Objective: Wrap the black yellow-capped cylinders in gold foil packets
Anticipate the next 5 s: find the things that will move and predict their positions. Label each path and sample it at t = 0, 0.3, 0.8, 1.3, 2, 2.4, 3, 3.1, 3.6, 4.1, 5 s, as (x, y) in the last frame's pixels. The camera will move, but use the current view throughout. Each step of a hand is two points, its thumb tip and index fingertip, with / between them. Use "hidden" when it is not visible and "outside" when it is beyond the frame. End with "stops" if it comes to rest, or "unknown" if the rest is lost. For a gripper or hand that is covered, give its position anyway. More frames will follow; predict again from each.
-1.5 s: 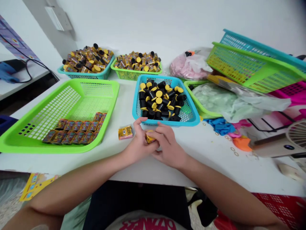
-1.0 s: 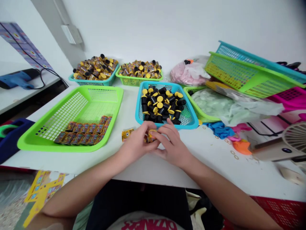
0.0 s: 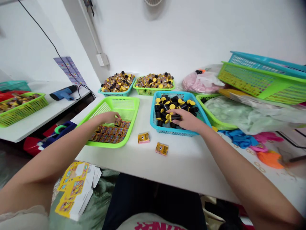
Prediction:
black yellow-capped cylinder: (175, 117) (195, 116) (196, 121) (188, 123) (184, 129) (179, 132) (181, 136) (180, 136) (171, 142) (172, 144) (166, 142)
gold foil packet: hidden hidden (162, 148) (171, 142) (175, 139) (171, 141) (173, 142) (172, 142) (167, 143) (168, 145) (165, 144)
left hand: (119, 122)/(119, 120) (116, 122)/(120, 120) (162, 157)/(167, 156) (173, 146)/(179, 142) (173, 141)/(175, 133) (171, 140)/(169, 139) (172, 139)/(177, 140) (171, 139)/(178, 138) (173, 148)/(173, 124) (175, 152)/(171, 123) (176, 149)/(163, 124)
right hand: (174, 121)/(168, 116) (192, 120)/(198, 115) (192, 125)/(195, 115) (190, 128)/(192, 118) (188, 130)/(186, 123) (182, 133)/(182, 126) (185, 134)/(181, 128) (184, 135)/(180, 129) (177, 147)/(171, 136) (180, 149)/(174, 143) (167, 151)/(165, 139)

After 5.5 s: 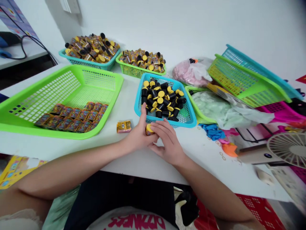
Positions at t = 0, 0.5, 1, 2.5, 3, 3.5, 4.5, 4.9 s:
left hand: (158, 136)/(143, 107) (160, 142)/(155, 112) (158, 137)/(148, 111) (151, 135)/(155, 114) (154, 132)/(148, 107) (157, 139)/(153, 108) (159, 143)/(158, 117) (163, 142)/(164, 119)
right hand: (150, 141)/(150, 128) (148, 145)/(148, 132) (149, 140)/(148, 127) (154, 138)/(153, 129) (146, 144)/(149, 124) (148, 142)/(146, 131) (148, 141)/(147, 132) (149, 147)/(156, 128)

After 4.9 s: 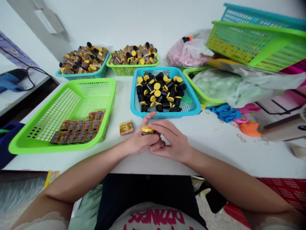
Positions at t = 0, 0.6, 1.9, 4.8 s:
left hand: (161, 138)/(161, 113) (163, 142)/(150, 145) (162, 141)/(149, 107) unknown
right hand: (149, 145)/(149, 125) (151, 144)/(147, 125) (149, 142)/(144, 136) unknown

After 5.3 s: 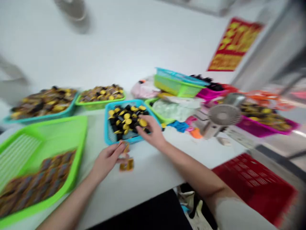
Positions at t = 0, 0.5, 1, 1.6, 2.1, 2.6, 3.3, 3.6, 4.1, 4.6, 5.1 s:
black yellow-capped cylinder: (143, 125) (127, 144) (122, 151) (121, 155) (108, 154) (23, 159) (31, 171) stops
gold foil packet: (124, 148) (124, 150) (120, 156) (121, 158) (108, 157) (23, 162) (31, 172) stops
black yellow-capped cylinder: hidden hidden hidden hidden hidden hidden (137, 124) (141, 124) (130, 135) (123, 142) (119, 153)
gold foil packet: hidden hidden hidden hidden hidden hidden (121, 169) (123, 166) (122, 155) (124, 152) (116, 156)
left hand: (125, 149)/(127, 154) (119, 152)/(126, 146) (128, 159)/(120, 135) (126, 160)/(113, 134) (115, 159)/(108, 145) (33, 160)/(32, 155) (116, 177)/(123, 168) (122, 178)/(130, 168) (129, 156)/(126, 153) (124, 155)/(127, 142) (128, 159)/(117, 132)
right hand: (138, 130)/(137, 121) (126, 142)/(126, 137) (126, 154)/(120, 142) (125, 172)/(119, 155) (117, 161)/(111, 147) (136, 138)/(138, 135) (138, 126)/(140, 120) (141, 125)/(144, 119) (135, 138)/(136, 126) (132, 141)/(132, 135) (129, 155)/(125, 147)

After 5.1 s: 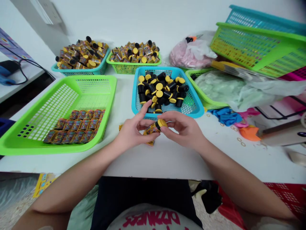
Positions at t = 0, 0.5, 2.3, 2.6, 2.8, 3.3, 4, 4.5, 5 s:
black yellow-capped cylinder: (156, 127) (153, 125) (51, 96) (64, 112) stops
gold foil packet: (152, 130) (151, 127) (52, 98) (65, 114) stops
black yellow-capped cylinder: hidden hidden hidden (174, 99) (182, 97) (186, 101) (179, 109) (167, 123) (159, 133)
gold foil packet: hidden hidden hidden hidden hidden (150, 138) (160, 132) (156, 128) (153, 135)
left hand: (158, 134)/(150, 100) (156, 132)/(152, 102) (61, 96)/(59, 94) (71, 114)/(69, 111) (74, 113)/(71, 111) (145, 149)/(155, 144) (165, 133)/(160, 131) (155, 128)/(153, 138) (161, 141)/(158, 123)
right hand: (161, 131)/(159, 121) (162, 127)/(163, 122) (169, 111)/(168, 107) (172, 102)/(174, 98) (178, 101)/(181, 92) (181, 105)/(188, 96) (176, 114)/(180, 106) (174, 120)/(167, 113) (165, 139)/(159, 124)

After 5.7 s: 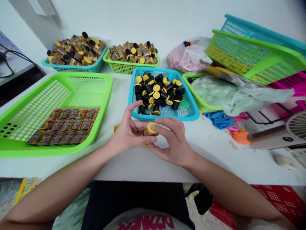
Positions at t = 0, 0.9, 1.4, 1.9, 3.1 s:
black yellow-capped cylinder: (152, 129) (150, 132) (85, 99) hidden hidden
gold foil packet: (149, 132) (146, 136) (84, 103) hidden hidden
black yellow-capped cylinder: hidden hidden hidden (166, 97) (174, 106)
left hand: (155, 140)/(141, 102) (160, 143)/(150, 113) (94, 101)/(89, 98) (104, 105)/(102, 103) (141, 145)/(148, 143)
right hand: (149, 141)/(150, 128) (150, 142)/(149, 134) (155, 112)/(155, 108) (162, 100)/(159, 97) (175, 111)/(174, 103)

